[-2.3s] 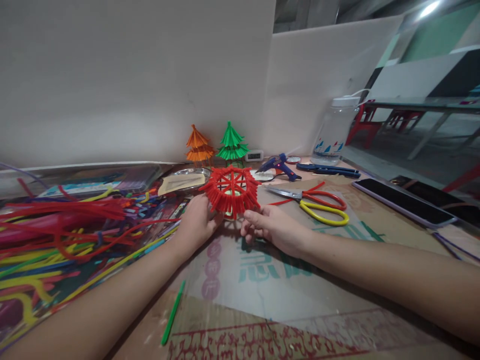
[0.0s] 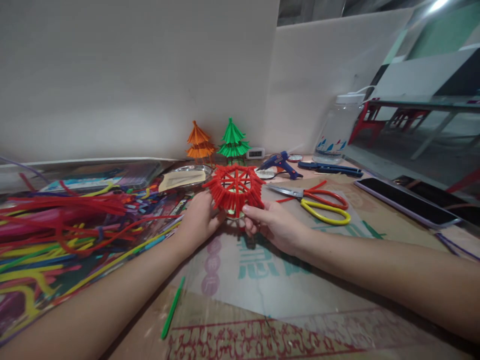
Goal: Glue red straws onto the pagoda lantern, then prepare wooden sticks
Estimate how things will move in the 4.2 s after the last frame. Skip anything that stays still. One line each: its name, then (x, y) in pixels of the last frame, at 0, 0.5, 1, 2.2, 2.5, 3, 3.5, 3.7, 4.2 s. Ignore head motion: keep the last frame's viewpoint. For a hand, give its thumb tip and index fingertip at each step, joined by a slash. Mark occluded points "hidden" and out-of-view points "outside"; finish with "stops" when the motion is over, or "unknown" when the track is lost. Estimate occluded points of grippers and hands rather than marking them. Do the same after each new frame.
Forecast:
blue hot glue gun: (280, 162) (280, 162) (280, 162) (280, 162) (273, 161) hidden (285, 209) stops
right hand: (240, 207)/(247, 218) (244, 223)/(243, 222) (252, 215)/(242, 204) (283, 172)/(288, 163) (278, 171)/(281, 170) (283, 185)/(280, 185) (270, 220)/(274, 217) (268, 219)/(276, 216) (270, 218)/(270, 212)

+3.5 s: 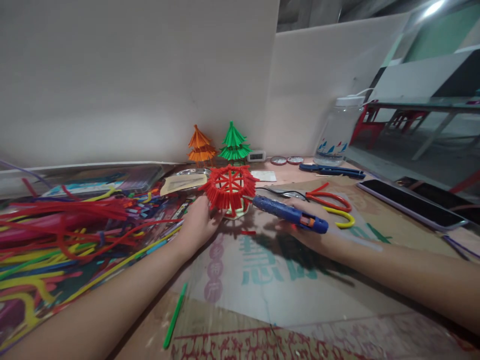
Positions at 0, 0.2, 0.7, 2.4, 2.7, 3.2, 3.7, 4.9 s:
blue hot glue gun: (291, 214) (291, 215) (291, 215) (292, 214) (292, 214) (289, 217) (303, 185) (282, 163)
right hand: (272, 224)/(277, 220) (271, 223)/(278, 219) (273, 221)/(273, 215) (274, 222)/(273, 213) (274, 222)/(272, 213) (273, 224)/(271, 215) (285, 194)/(283, 195) (263, 224)/(262, 220)

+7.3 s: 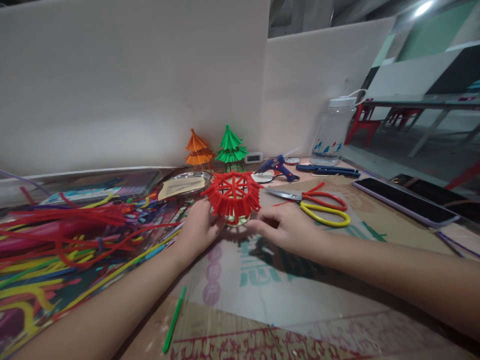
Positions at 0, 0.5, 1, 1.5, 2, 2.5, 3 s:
left hand: (225, 214)/(223, 205) (225, 215)/(225, 206) (224, 215)/(224, 205) (225, 215)/(225, 204) (230, 216)/(232, 200) (229, 217)/(230, 203) (228, 217)/(229, 204)
right hand: (247, 223)/(259, 232) (243, 215)/(248, 220) (243, 210)/(252, 220) (240, 216)/(252, 227) (249, 223)/(247, 198) (248, 217)/(240, 200) (245, 223)/(242, 198)

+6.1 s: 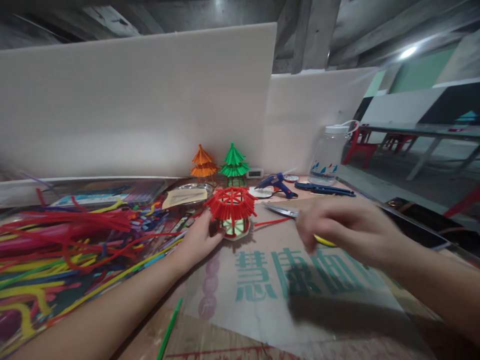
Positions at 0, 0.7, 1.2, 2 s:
long red straw: (276, 222) (311, 190) (260, 244) (265, 224)
left hand: (222, 229)/(226, 213) (224, 227)/(225, 213) (222, 227)/(219, 219) (233, 238)/(227, 249)
right hand: (305, 231)/(309, 251) (315, 188)/(312, 189) (268, 243)/(266, 246) (280, 230)/(277, 222)

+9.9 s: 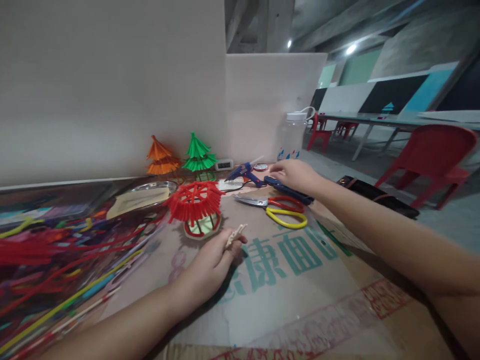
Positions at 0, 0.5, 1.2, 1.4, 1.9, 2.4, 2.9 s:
bundle of wooden sticks: (235, 236) (234, 234) (219, 238) (219, 236) (221, 234) (224, 240) (217, 230)
dark blue cutting tool: (287, 190) (287, 190) (287, 190) (287, 190) (279, 184) (275, 175) (284, 174)
left hand: (239, 239)/(242, 245) (239, 235)/(239, 248) (238, 237)/(239, 228) (235, 235)/(234, 241) (233, 235)/(233, 243) (235, 238)/(235, 245) (228, 228)/(229, 215)
right hand: (270, 175)/(270, 176) (278, 177)/(281, 178) (235, 246)/(234, 244) (234, 246)/(234, 248) (281, 190)/(284, 186) (280, 177)/(278, 173) (279, 214)/(265, 199)

